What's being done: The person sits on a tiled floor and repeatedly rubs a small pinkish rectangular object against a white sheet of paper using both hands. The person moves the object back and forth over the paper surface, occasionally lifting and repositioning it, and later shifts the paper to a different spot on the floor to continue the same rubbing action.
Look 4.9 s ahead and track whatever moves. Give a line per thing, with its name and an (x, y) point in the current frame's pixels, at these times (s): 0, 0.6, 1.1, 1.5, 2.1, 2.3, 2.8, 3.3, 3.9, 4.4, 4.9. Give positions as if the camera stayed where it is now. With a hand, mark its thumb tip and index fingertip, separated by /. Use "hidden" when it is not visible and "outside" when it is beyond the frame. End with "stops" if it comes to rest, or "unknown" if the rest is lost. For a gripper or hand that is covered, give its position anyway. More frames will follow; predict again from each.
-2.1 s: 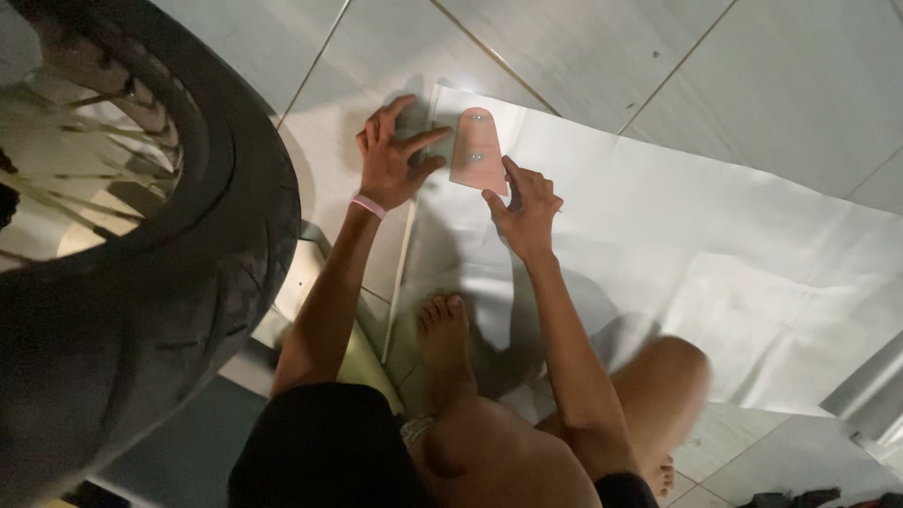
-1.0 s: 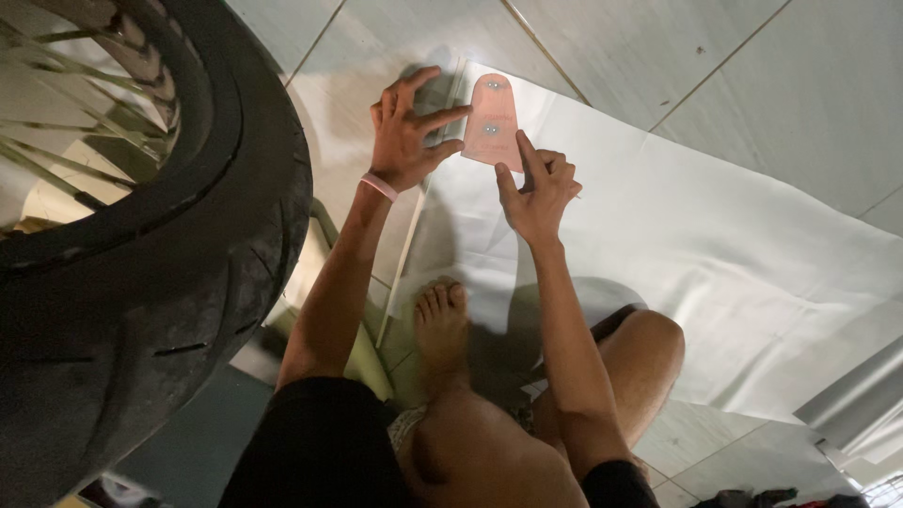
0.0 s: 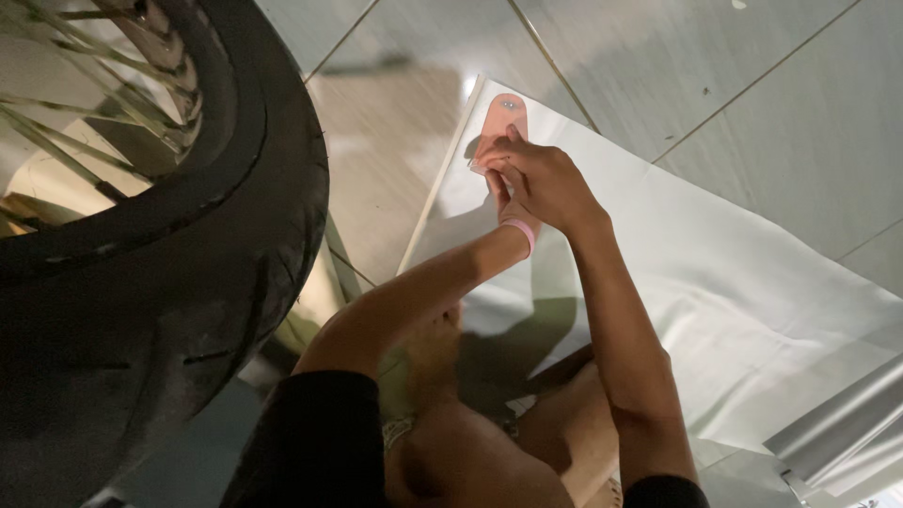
pink tapered pattern template: (504, 126) (506, 131) (512, 138) (511, 136) (514, 126) (512, 126) (509, 132) (481, 146) (544, 175) (546, 166) (547, 167)
small marking pencil stub: hidden (535, 115) (486, 183) (546, 169) (528, 145) (521, 143) (524, 103) hidden hidden hidden hidden
left hand: (491, 173)/(518, 147) (502, 168)/(509, 155) (485, 160)/(502, 160) (487, 154)/(500, 158) (487, 152)/(499, 157) (484, 153)/(498, 159) (486, 153)/(498, 152) (474, 153)/(478, 112) (499, 186)/(515, 163) (498, 190)/(524, 171) (501, 193)/(525, 178)
right hand: (502, 161)/(487, 158) (559, 133)/(544, 119) (511, 207)/(499, 194) (575, 181)/(560, 175) (547, 144)/(536, 144) (542, 142)/(534, 145) (550, 106)/(539, 108) (632, 183)/(613, 172) (531, 224)/(572, 195) (533, 218)/(564, 189) (536, 218)/(564, 189)

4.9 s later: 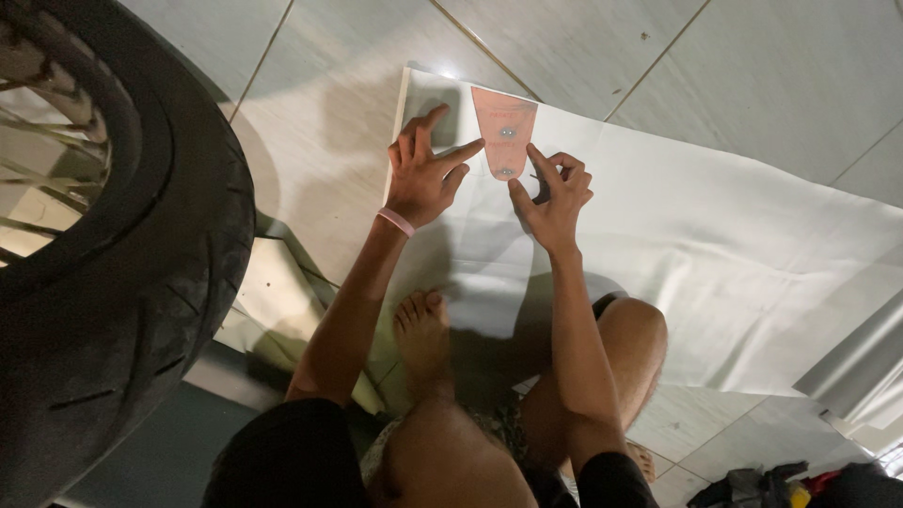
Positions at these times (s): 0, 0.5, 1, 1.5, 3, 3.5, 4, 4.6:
pink tapered pattern template: (505, 131) (490, 118) (495, 122) (479, 116) (503, 136) (498, 148) (457, 107) (554, 171)
small marking pencil stub: hidden (571, 130) (531, 114) (487, 96) (510, 176) (511, 139) hidden hidden
left hand: (464, 170)/(482, 148) (501, 162)/(499, 143) (503, 185)/(519, 164) (507, 169)/(508, 146) (482, 161)/(511, 104) (483, 161)/(511, 104) (472, 111)/(447, 92) (509, 166)/(519, 153)
right hand: (509, 186)/(529, 149) (560, 148)/(575, 122) (499, 170)/(493, 166) (516, 112)/(501, 99) (534, 187)/(524, 181) (536, 144)/(527, 145) (643, 225)/(625, 221) (557, 217)/(580, 192)

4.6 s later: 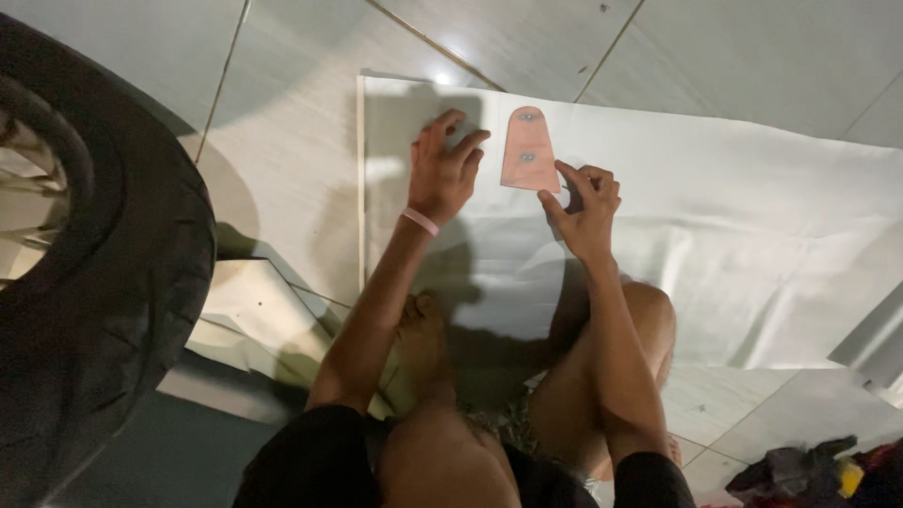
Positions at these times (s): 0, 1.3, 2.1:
pink tapered pattern template: (529, 151) (526, 144) (513, 137)
left hand: (479, 155)/(486, 140) (507, 170)/(508, 132) (508, 181)/(526, 158)
right hand: (543, 197)/(561, 166) (544, 188)/(560, 161) (516, 169)/(507, 163)

